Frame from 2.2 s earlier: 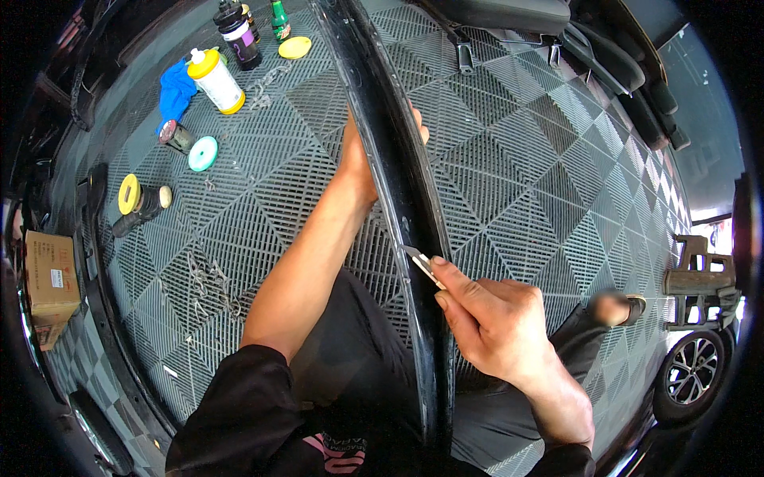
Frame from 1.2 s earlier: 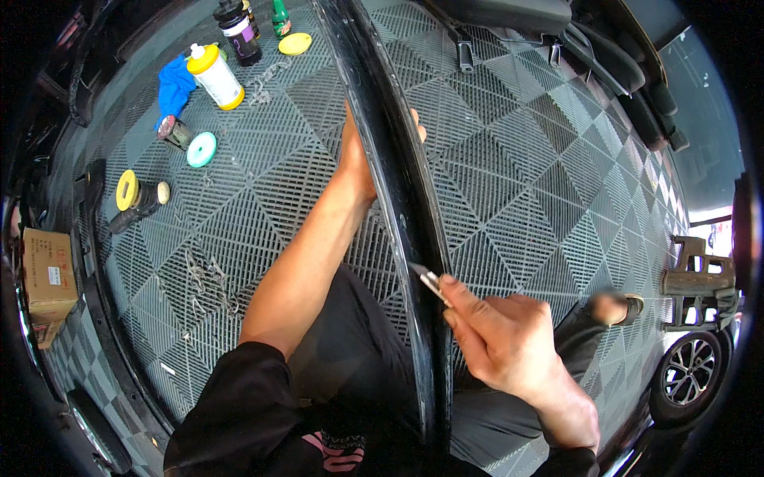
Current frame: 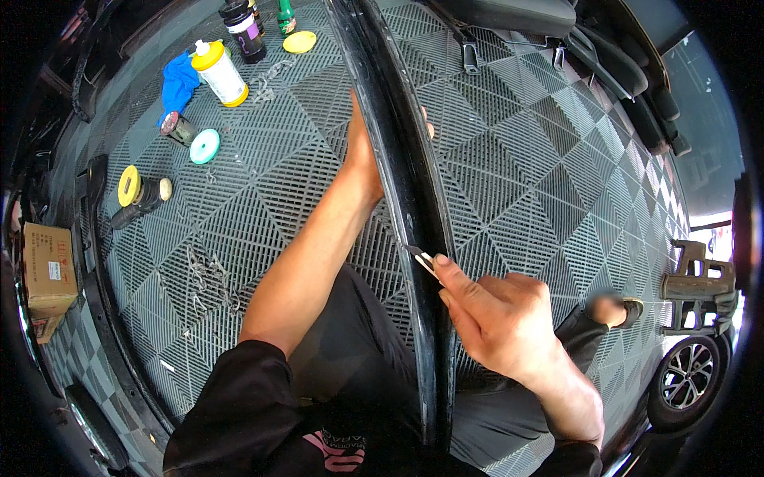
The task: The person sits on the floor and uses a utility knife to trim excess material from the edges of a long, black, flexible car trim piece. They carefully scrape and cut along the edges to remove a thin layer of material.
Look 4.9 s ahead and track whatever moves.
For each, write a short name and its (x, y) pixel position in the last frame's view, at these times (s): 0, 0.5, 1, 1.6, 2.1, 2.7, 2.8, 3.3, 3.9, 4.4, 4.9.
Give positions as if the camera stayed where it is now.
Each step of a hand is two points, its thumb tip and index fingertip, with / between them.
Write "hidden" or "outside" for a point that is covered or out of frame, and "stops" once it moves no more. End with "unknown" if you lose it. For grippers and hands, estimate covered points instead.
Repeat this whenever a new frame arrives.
long black car trim piece: (417, 212) (419, 214) (415, 213) (407, 216) (402, 230) (416, 241) (414, 242) (411, 243) (409, 243) (402, 243) (412, 240)
slim silver utility knife: (434, 271) (437, 274) (435, 293) (430, 327) (511, 286) (489, 273) (484, 275) (481, 270) (478, 270) (471, 266) (478, 266)
left hand: (385, 85)/(405, 104) (384, 88)/(405, 107) (382, 87)/(400, 109) (375, 95)/(394, 112) (372, 99)/(391, 116) (388, 255)/(387, 268) (402, 279)/(391, 284) (385, 306)/(380, 302) (390, 297)/(383, 292) (389, 291)/(379, 293) (384, 299)/(369, 314)
right hand: (455, 299)/(447, 261) (455, 303)/(448, 265) (452, 318)/(444, 283) (447, 351)/(437, 317) (460, 302)/(492, 304) (431, 291)/(471, 295) (427, 291)/(467, 296) (425, 287)/(463, 292) (422, 286)/(459, 291) (414, 287)/(453, 290) (422, 283)/(459, 287)

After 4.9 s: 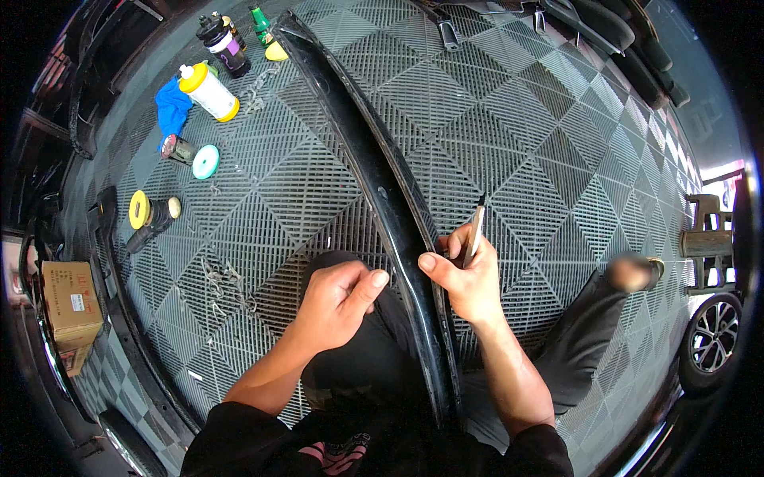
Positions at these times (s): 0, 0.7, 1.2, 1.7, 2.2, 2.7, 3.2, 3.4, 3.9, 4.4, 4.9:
long black car trim piece: (403, 217) (385, 224) (382, 223) (381, 224) (379, 224) (389, 223) (377, 223) (378, 223) (378, 223) (368, 224) (361, 223)
slim silver utility knife: (474, 235) (458, 239) (454, 234) (453, 233) (447, 233) (456, 229) (449, 229) (449, 229) (450, 227) (446, 232) (438, 235)
left hand: (381, 278)/(370, 295) (378, 283)/(373, 284) (359, 259)/(367, 264) (377, 273)/(372, 275) (371, 273)/(370, 280) (350, 278)/(351, 292) (374, 273)/(372, 278) (371, 274)/(367, 280) (362, 271)/(367, 271) (324, 242)/(325, 268) (340, 224)/(336, 238)
right hand: (418, 258)/(458, 259) (401, 268)/(442, 265) (398, 263)/(440, 261) (397, 262)/(440, 260) (394, 262)/(435, 260) (401, 257)/(439, 256) (394, 262)/(433, 259) (393, 262)/(432, 259) (395, 262)/(434, 258) (390, 265)/(430, 259) (386, 268)/(425, 260)

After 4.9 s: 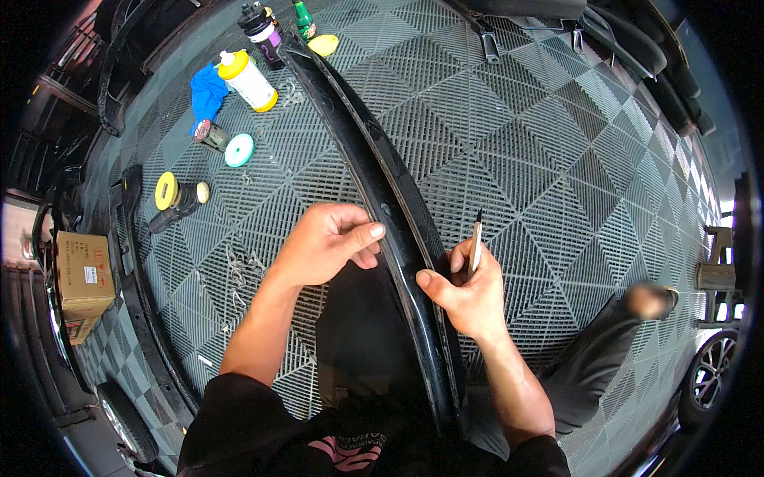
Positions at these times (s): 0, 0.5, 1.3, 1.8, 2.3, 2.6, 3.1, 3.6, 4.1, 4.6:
long black car trim piece: (402, 229) (393, 232) (387, 234) (387, 236) (396, 234) (391, 233) (401, 232) (395, 231) (351, 211) (375, 208)
slim silver utility knife: (475, 248) (468, 251) (459, 252) (457, 252) (464, 251) (460, 251) (468, 251) (466, 251) (446, 277) (437, 257)
left hand: (382, 228)/(375, 241) (366, 234)/(359, 247) (361, 229)/(355, 235) (346, 220)/(344, 233) (330, 185)/(327, 214) (355, 201)/(346, 219) (320, 179)/(322, 185) (353, 211)/(347, 207) (234, 69)/(308, 46) (256, 81)/(313, 73)
right hand: (421, 276)/(461, 271) (412, 282)/(452, 276) (406, 283)/(446, 277) (407, 280)/(446, 275) (411, 281)/(449, 275) (409, 282)/(447, 276) (415, 279)/(453, 274) (413, 283)/(451, 277) (409, 315)/(433, 299) (434, 286)/(434, 232)

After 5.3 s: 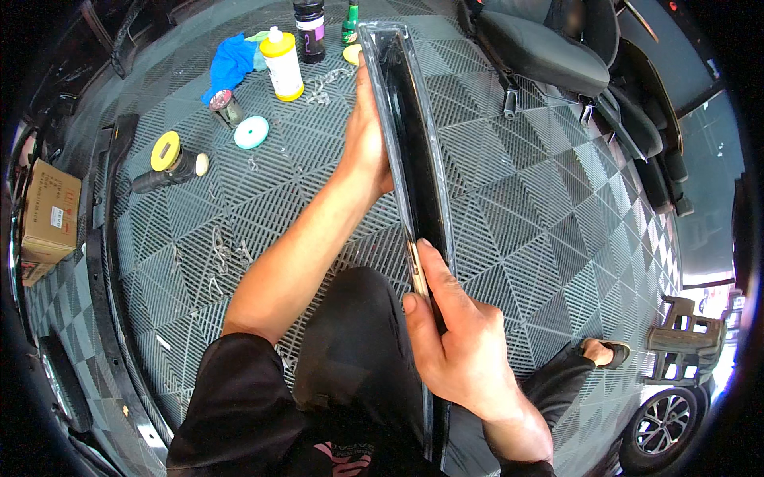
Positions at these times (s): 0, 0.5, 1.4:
slim silver utility knife: (419, 277) (419, 275) (419, 306)
right hand: (416, 303)/(428, 246) (420, 306)/(429, 249) (418, 335)/(430, 280)

